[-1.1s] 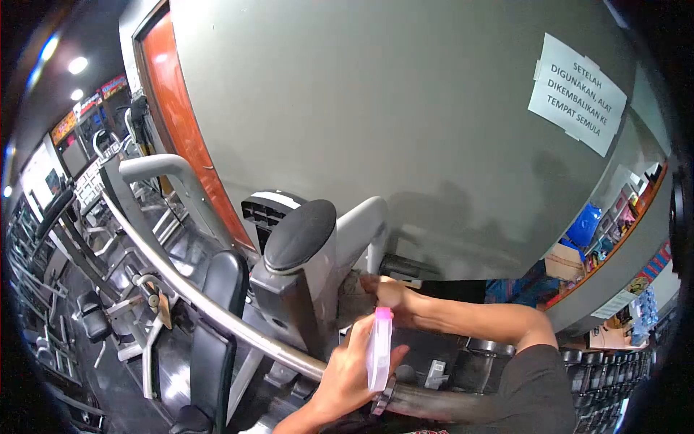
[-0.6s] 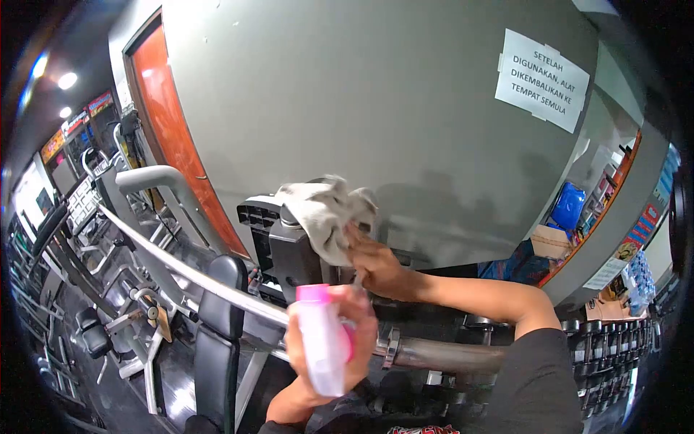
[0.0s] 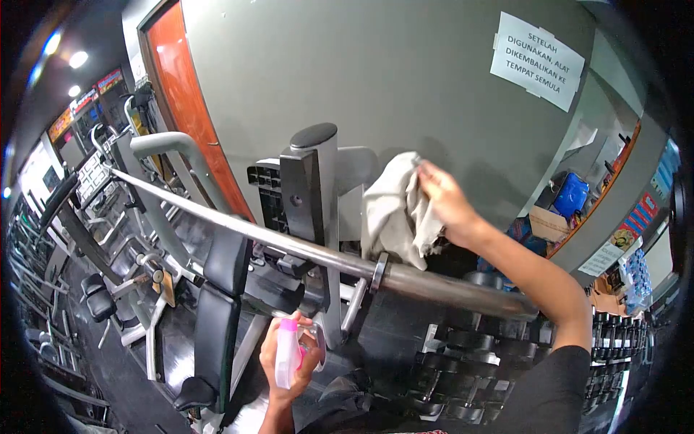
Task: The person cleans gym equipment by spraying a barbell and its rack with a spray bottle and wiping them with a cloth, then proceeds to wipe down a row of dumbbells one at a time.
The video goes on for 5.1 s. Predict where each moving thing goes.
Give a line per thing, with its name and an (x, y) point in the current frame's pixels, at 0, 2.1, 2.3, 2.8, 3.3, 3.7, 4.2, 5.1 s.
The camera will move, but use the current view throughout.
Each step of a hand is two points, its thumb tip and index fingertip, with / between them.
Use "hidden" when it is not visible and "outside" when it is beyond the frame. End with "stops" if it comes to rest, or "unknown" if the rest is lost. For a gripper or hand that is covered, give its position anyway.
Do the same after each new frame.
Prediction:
clear spray bottle with pink nozzle: (291, 353) (310, 354) (306, 357) (312, 358) (312, 364) (319, 371) (317, 389) (328, 379)
off-white cleaning cloth: (398, 212) (368, 215) (340, 160) (350, 231) (348, 231) (338, 310) (333, 299) (406, 385)
left hand: (318, 346)/(296, 315) (325, 351)/(321, 346) (319, 353)/(316, 346) (326, 354)/(321, 343) (330, 365)/(322, 356) (340, 374)/(327, 366) (342, 394)/(329, 385) (341, 375)/(335, 372)
right hand: (416, 173)/(403, 169) (360, 240)/(364, 226) (332, 190)/(335, 170) (345, 244)/(351, 234) (343, 237)/(349, 224) (339, 309)/(338, 300) (332, 302)/(336, 292) (421, 382)/(424, 372)

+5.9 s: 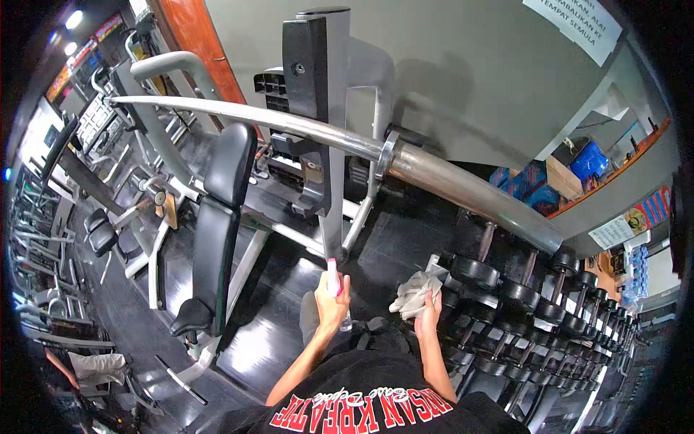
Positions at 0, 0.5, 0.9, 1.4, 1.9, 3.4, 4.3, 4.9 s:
clear spray bottle with pink nozzle: (335, 281) (337, 286) (318, 301) (310, 304) (316, 299) (308, 305) stops
off-white cleaning cloth: (414, 294) (404, 270) (329, 170) (368, 126) (348, 180) (301, 190) (326, 220) (337, 230)
left hand: (347, 277)/(340, 279) (349, 282)/(343, 283) (331, 293)/(325, 291) (321, 296)/(309, 283) (326, 292)/(320, 285) (321, 297)/(315, 289) (316, 296)/(311, 291) (322, 296)/(317, 289)
right hand: (429, 291)/(432, 282) (418, 264)/(418, 255) (327, 174)/(327, 166) (350, 160)/(352, 150) (349, 167)/(352, 158) (303, 204)/(299, 191) (338, 228)/(340, 221) (337, 238)/(336, 231)

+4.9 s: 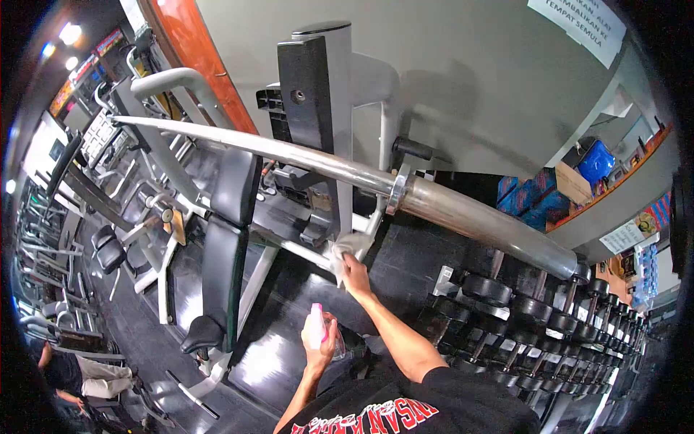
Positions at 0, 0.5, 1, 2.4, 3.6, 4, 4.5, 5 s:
clear spray bottle with pink nozzle: (320, 328) (313, 331) (320, 325) (290, 341) (274, 346) (267, 345) (269, 350) (274, 349)
off-white cleaning cloth: (347, 252) (356, 205) (365, 141) (361, 200) (344, 259) (342, 260) (364, 214) (347, 272)
left hand: (333, 321)/(328, 315) (326, 323)/(320, 317) (334, 319)/(327, 308) (304, 338)/(299, 333) (288, 345)/(286, 342) (281, 345)/(278, 341) (284, 349)/(282, 347) (288, 347)/(286, 345)
right hand: (347, 260)/(346, 252) (342, 220)/(344, 212) (358, 169)/(366, 152) (361, 164)/(352, 164) (337, 271)/(338, 262) (331, 274)/(329, 263) (354, 231)/(361, 221) (348, 272)/(351, 262)

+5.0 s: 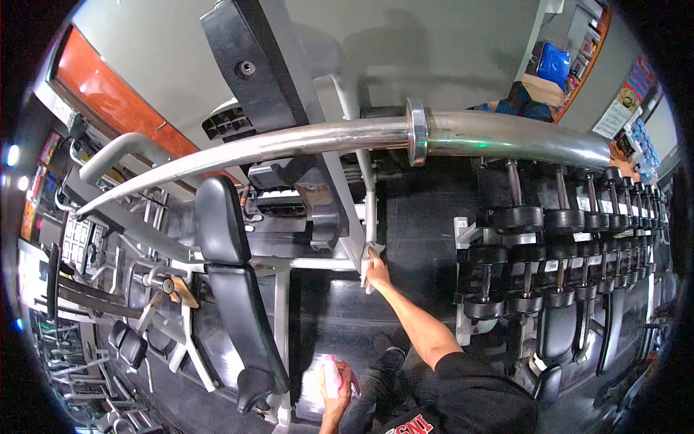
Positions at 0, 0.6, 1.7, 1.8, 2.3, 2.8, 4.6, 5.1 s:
clear spray bottle with pink nozzle: (333, 378) (323, 367) (319, 379) (317, 380) (313, 378) (311, 382) (443, 232) (459, 165)
off-white cleaning cloth: (369, 264) (362, 208) (357, 244) (353, 175) (366, 249) (307, 215) (532, 238) (515, 185)
left hand: (346, 369)/(343, 367) (336, 358)/(333, 355) (331, 367)/(328, 365) (326, 367)/(325, 365) (322, 367)/(321, 366) (321, 372)/(316, 370) (465, 230)/(461, 225) (474, 171)/(470, 166)
right hand: (370, 263)/(368, 253) (359, 205)/(357, 193) (366, 226)/(370, 206) (353, 194)/(354, 173) (378, 232)/(377, 220) (314, 234)/(299, 221) (533, 236)/(532, 228) (525, 179)/(521, 172)

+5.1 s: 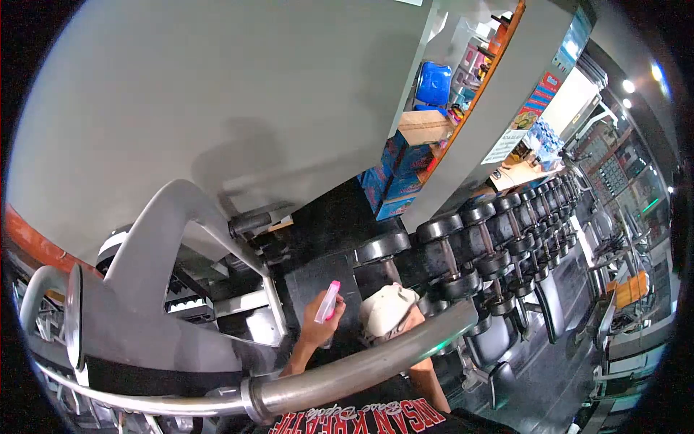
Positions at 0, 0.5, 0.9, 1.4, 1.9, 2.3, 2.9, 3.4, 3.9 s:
clear spray bottle with pink nozzle: (327, 304) (360, 284) (367, 280) (339, 290) (326, 299) (323, 300) (319, 299) (318, 302) (332, 302)
off-white cleaning cloth: (387, 310) (432, 278) (432, 259) (403, 229) (386, 235) (351, 247) (410, 232) (409, 246) (405, 219)
left hand: (343, 305)/(339, 300) (371, 288)/(367, 286) (377, 285)/(373, 282) (354, 293)/(350, 288) (341, 300)/(337, 295) (338, 300)/(334, 294) (335, 300)/(332, 294) (333, 302)/(329, 296) (347, 302)/(343, 296)
right hand: (396, 305)/(394, 289) (435, 284)/(448, 262) (439, 251)/(443, 243) (403, 235)/(404, 225) (379, 248)/(368, 239) (342, 273)/(341, 269) (414, 239)/(411, 227) (414, 237)/(411, 240) (412, 206)/(409, 200)

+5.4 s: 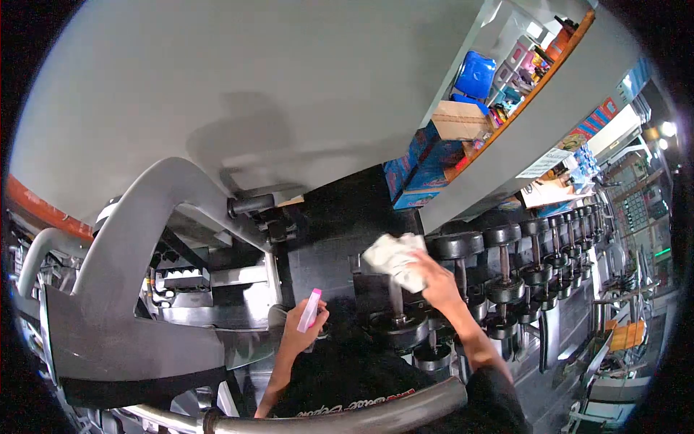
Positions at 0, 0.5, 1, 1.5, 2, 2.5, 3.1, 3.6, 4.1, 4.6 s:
clear spray bottle with pink nozzle: (309, 311) (320, 316) (316, 317) (321, 318) (330, 318) (328, 315) (331, 319) (345, 319) (367, 326) (371, 323)
off-white cleaning cloth: (395, 258) (416, 277) (354, 294) (403, 284) (416, 261) (351, 295) (384, 292) (428, 292) (474, 305) (467, 299)
left hand: (327, 314)/(322, 306) (338, 319)/(335, 311) (332, 320)/(330, 312) (338, 321)/(335, 312) (347, 320)/(345, 312) (345, 316)/(340, 308) (346, 325)/(343, 316) (356, 327)/(353, 319) (374, 332)/(369, 327) (378, 330)/(375, 325)
right hand: (426, 277)/(412, 264) (422, 271)/(416, 267) (367, 291)/(358, 286) (422, 280)/(414, 276) (412, 277)/(422, 262) (357, 303)/(358, 288) (400, 292)/(402, 284) (443, 294)/(449, 285) (491, 310)/(496, 302) (478, 299)/(481, 291)

